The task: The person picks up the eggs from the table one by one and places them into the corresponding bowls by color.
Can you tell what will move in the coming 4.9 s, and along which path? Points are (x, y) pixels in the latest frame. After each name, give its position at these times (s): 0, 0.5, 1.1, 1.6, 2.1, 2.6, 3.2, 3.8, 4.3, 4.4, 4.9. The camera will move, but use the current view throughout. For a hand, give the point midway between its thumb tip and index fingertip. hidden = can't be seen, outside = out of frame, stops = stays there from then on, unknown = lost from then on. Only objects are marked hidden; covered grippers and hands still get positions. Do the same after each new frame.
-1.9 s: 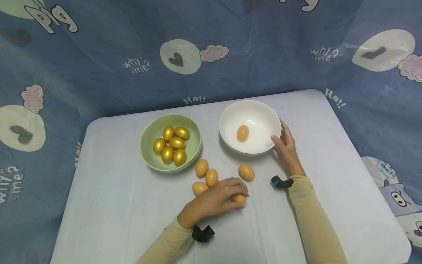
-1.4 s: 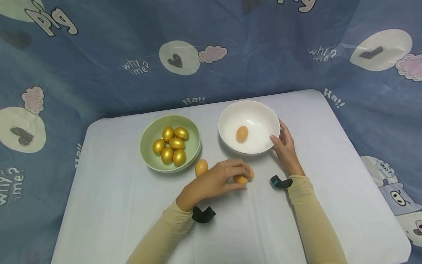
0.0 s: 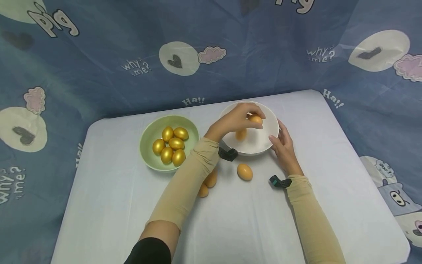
brown egg: (255, 120) (258, 119) (257, 122) (251, 132) stops
brown egg: (245, 172) (245, 172) (245, 172) (245, 172) (245, 172) (245, 172) (245, 172) (245, 172) (244, 173) (245, 174) (248, 180)
left hand: (257, 123) (256, 124) (253, 128) (256, 125) (262, 119) (258, 127) (250, 149) (242, 171) (244, 174) (246, 175) (250, 184)

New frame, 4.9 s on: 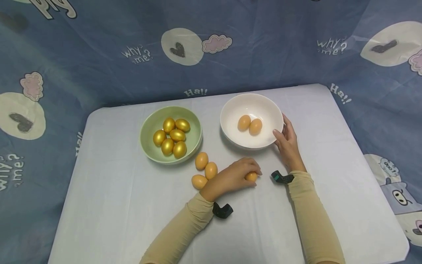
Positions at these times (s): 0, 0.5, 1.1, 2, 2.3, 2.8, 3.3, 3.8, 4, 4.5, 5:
brown egg: (251, 176) (251, 173) (251, 165) (250, 137) (249, 126) (252, 117) (256, 114) (257, 112) (256, 113) (250, 121) (250, 121)
left hand: (252, 179) (252, 176) (253, 168) (252, 141) (251, 129) (254, 120) (257, 117) (257, 116) (255, 117) (254, 113) (253, 112)

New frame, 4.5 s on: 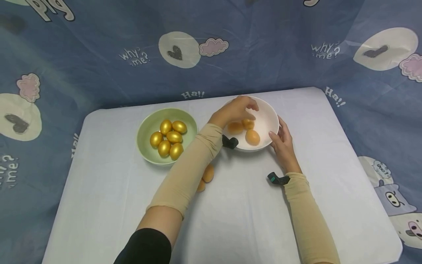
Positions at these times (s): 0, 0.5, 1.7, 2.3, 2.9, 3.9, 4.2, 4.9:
brown egg: (200, 186) (200, 186) (200, 186) (193, 181) (195, 184) (198, 179) (202, 172) (223, 139)
left hand: (250, 115) (249, 114) (225, 156) (201, 180) (196, 186) (198, 182) (203, 175) (222, 143)

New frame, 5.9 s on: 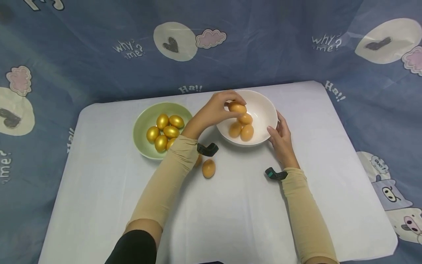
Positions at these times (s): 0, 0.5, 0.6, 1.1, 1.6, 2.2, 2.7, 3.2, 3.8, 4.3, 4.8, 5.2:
brown egg: (237, 108) (244, 102) (246, 103) (248, 107) (248, 114) stops
brown egg: (208, 169) (208, 169) (208, 169) (208, 169) (208, 169) (208, 169) (208, 169) (208, 169) (208, 169) (208, 169) (209, 174) (211, 178)
left hand: (237, 110) (244, 104) (244, 105) (246, 110) (243, 110) (238, 106) (226, 111) (220, 128) (212, 155) (208, 168) (207, 177) (210, 182)

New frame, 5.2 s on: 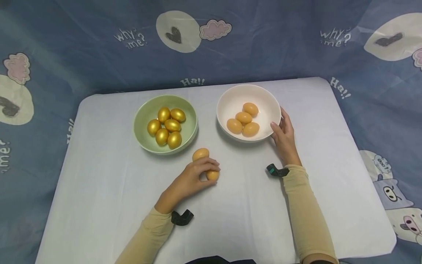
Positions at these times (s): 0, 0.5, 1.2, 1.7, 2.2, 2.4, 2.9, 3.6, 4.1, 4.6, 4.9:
brown egg: (212, 174) (214, 174) (220, 164) (229, 142) (233, 131) (234, 126) (241, 111) (245, 100) (243, 103) (240, 108) (237, 109)
left hand: (211, 177) (213, 177) (218, 167) (228, 145) (231, 135) (232, 128) (240, 114) (244, 104) (241, 106) stops

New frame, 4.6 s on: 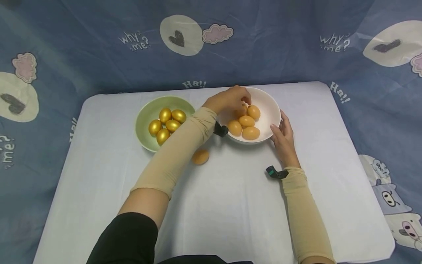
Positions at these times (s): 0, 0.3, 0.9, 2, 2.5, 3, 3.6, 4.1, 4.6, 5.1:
brown egg: (200, 157) (200, 157) (200, 157) (200, 157) (200, 157) (199, 159) (194, 165) (198, 162) (207, 154) (218, 139)
left hand: (240, 108) (240, 108) (238, 109) (219, 133) (212, 150) (201, 161) (193, 166) (197, 164) (206, 157) (217, 143)

